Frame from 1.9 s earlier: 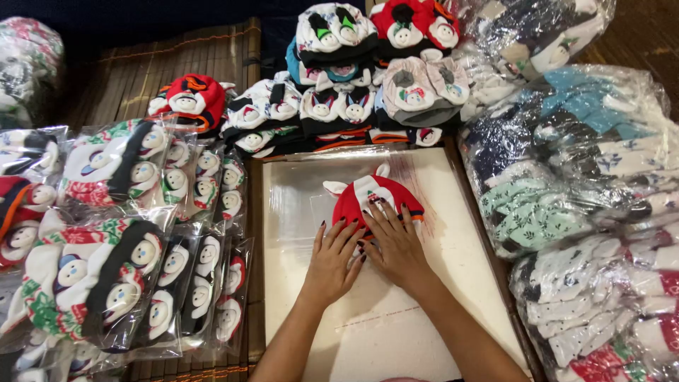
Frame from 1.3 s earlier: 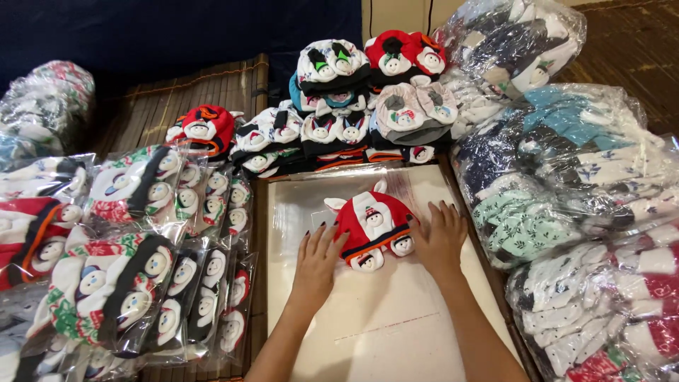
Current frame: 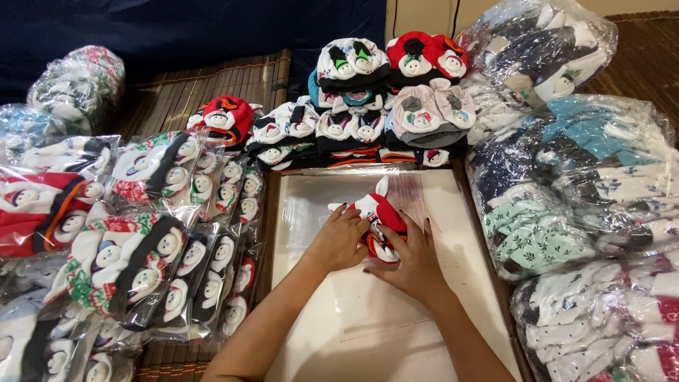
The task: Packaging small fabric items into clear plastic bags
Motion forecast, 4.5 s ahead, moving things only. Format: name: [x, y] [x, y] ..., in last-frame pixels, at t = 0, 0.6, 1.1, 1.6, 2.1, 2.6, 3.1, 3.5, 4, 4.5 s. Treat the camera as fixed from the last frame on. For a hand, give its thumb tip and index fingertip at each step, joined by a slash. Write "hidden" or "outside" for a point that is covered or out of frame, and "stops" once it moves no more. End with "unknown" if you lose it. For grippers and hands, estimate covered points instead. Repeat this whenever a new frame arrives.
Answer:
red and white baby hat with booties: [376, 224] [378, 216] [386, 211] [386, 208] [384, 211] [402, 197] [416, 292] [389, 307] [408, 285] [403, 273]
clear plastic bag: [371, 292] [350, 283] [360, 283] [357, 268] [352, 252] [353, 241] [350, 237] [350, 230] [364, 254] [382, 258]
left hand: [360, 248]/[363, 229] [376, 342]/[370, 289] [370, 341]/[369, 300] [351, 291]/[351, 287] [361, 304]/[355, 276] [326, 256]/[325, 243] [353, 254]/[336, 225] [349, 267]/[325, 222] [335, 266]/[329, 229] [341, 257]/[350, 248]
right hand: [367, 270]/[378, 226] [385, 242]/[388, 222] [402, 225]/[404, 219] [401, 225]/[403, 217] [398, 226]/[399, 218] [426, 219]/[418, 208] [456, 310]/[453, 306] [425, 322]/[416, 303] [435, 304]/[430, 285] [423, 297]/[420, 278]

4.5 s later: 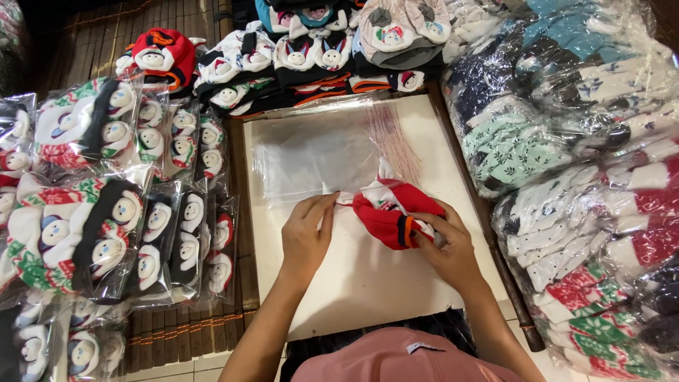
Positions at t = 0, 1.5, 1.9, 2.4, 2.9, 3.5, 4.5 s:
red and white baby hat with booties: [395, 213] [370, 214] [376, 216] [373, 214] [368, 212] [366, 201] [363, 194]
clear plastic bag: [371, 202] [368, 203] [373, 202] [369, 191] [363, 193] [364, 191] [361, 187]
left hand: [330, 205]/[339, 194] [344, 247]/[354, 237] [345, 253]/[350, 236] [346, 262]/[337, 234] [345, 256]/[322, 223] [341, 254]/[333, 226] [331, 244]/[331, 226]
right hand: [415, 234]/[411, 216] [390, 250]/[390, 242] [426, 254]/[435, 210] [413, 253]/[415, 217] [406, 253]/[413, 229] [404, 235]/[413, 214] [414, 217]/[413, 200]

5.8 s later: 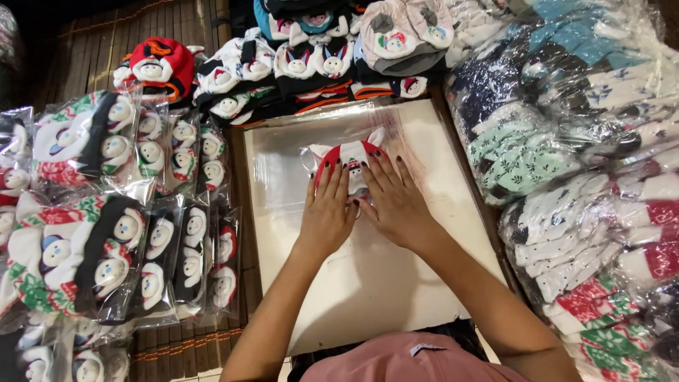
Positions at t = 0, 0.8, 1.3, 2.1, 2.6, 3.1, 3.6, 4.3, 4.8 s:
red and white baby hat with booties: [351, 172] [356, 169] [356, 170] [347, 158] [353, 172] [353, 178] stops
clear plastic bag: [352, 186] [356, 182] [360, 186] [347, 171] [358, 193] [358, 197] stops
left hand: [355, 205]/[347, 169] [363, 213]/[348, 171] [309, 217]/[307, 213] [290, 148]/[296, 159] [313, 223]/[313, 228] [310, 226]/[311, 226] [306, 233]/[307, 228] [407, 285]/[408, 246] [402, 300]/[404, 250]
right hand: [359, 201]/[364, 168] [364, 207]/[368, 169] [416, 194]/[413, 181] [411, 121]/[411, 130] [411, 211]/[415, 210] [411, 213]/[409, 214] [414, 226]/[412, 217] [410, 207]/[407, 188] [405, 219]/[405, 190]

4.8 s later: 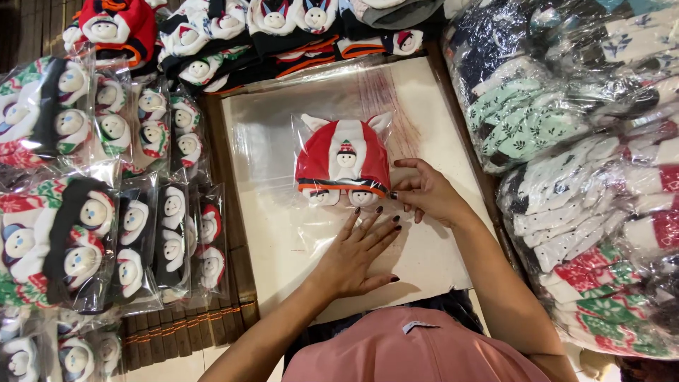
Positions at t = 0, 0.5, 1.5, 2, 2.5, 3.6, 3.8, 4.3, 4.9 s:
red and white baby hat with booties: [344, 159] [345, 162] [346, 155] [347, 146] [351, 170] [370, 189] [355, 193] [141, 156] [8, 132]
clear plastic bag: [345, 178] [347, 180] [351, 168] [349, 152] [351, 175] [368, 187] [354, 191] [141, 156] [8, 132]
left hand: [396, 281]/[398, 229] [396, 285]/[398, 233] [298, 208]/[300, 203] [295, 198]/[296, 185] [304, 222]/[294, 204] [331, 232]/[330, 212] [320, 240]/[314, 216] [75, 242]/[41, 222] outside
right hand: [397, 197]/[396, 167] [410, 184]/[409, 156] [414, 190]/[411, 184] [413, 169]/[413, 165] [410, 192]/[411, 178] [418, 216]/[422, 191] [410, 225]/[418, 187] [403, 233]/[402, 202] [403, 226]/[395, 203]

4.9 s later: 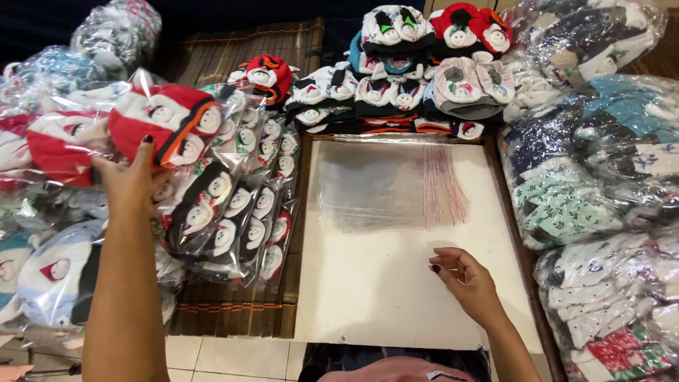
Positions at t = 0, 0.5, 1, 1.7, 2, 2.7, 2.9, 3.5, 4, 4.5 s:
red and white baby hat with booties: [161, 123] [156, 129] [166, 137] stops
clear plastic bag: [161, 123] [156, 129] [166, 137] stops
clear plastic bag: [380, 189] [380, 189] [380, 189] [376, 191] [380, 201] [388, 217] [388, 224] [395, 241] [401, 236] [401, 236]
left hand: [146, 142]/[104, 150] [152, 152]/[106, 132] [386, 227]/[379, 203] [376, 224]/[372, 205] [369, 220]/[374, 215] [359, 231]/[366, 216] [378, 224]/[371, 212] [374, 236]/[377, 213] [386, 239]/[375, 211] [386, 241]/[374, 214]
right hand: [439, 275]/[436, 253] [439, 263]/[436, 247] [415, 223]/[411, 203] [407, 231]/[413, 232] [392, 260]/[396, 256] [406, 251]/[412, 251] [401, 262]/[413, 261] [416, 266]/[419, 241] [452, 133]/[470, 86] [467, 101]/[469, 89]

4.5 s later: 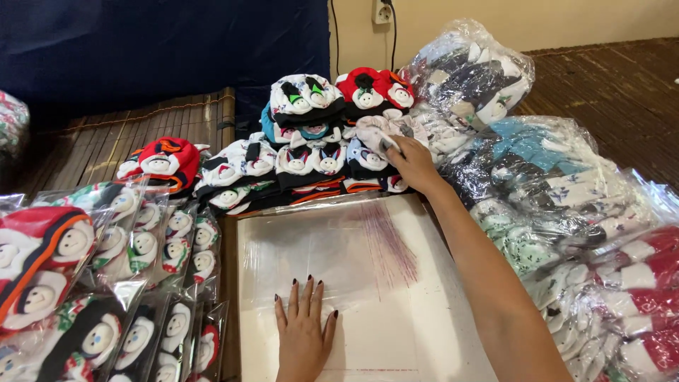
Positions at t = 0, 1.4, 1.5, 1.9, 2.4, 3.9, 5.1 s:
pale pink and grey baby hat with booties: [390, 136] [355, 248] [333, 270] [336, 263] [340, 259] [338, 266] [344, 271]
left hand: [336, 314]/[318, 285] [330, 312]/[310, 283] [323, 311]/[308, 285] [327, 297]/[319, 271] [343, 292]/[326, 265] [335, 285]/[330, 266] [335, 300]/[338, 276]
right hand: [389, 151]/[388, 139] [353, 266]/[355, 269] [340, 300]/[340, 277] [367, 275]/[365, 248] [380, 254]/[381, 240] [371, 295]/[358, 281] [389, 307]/[371, 284]

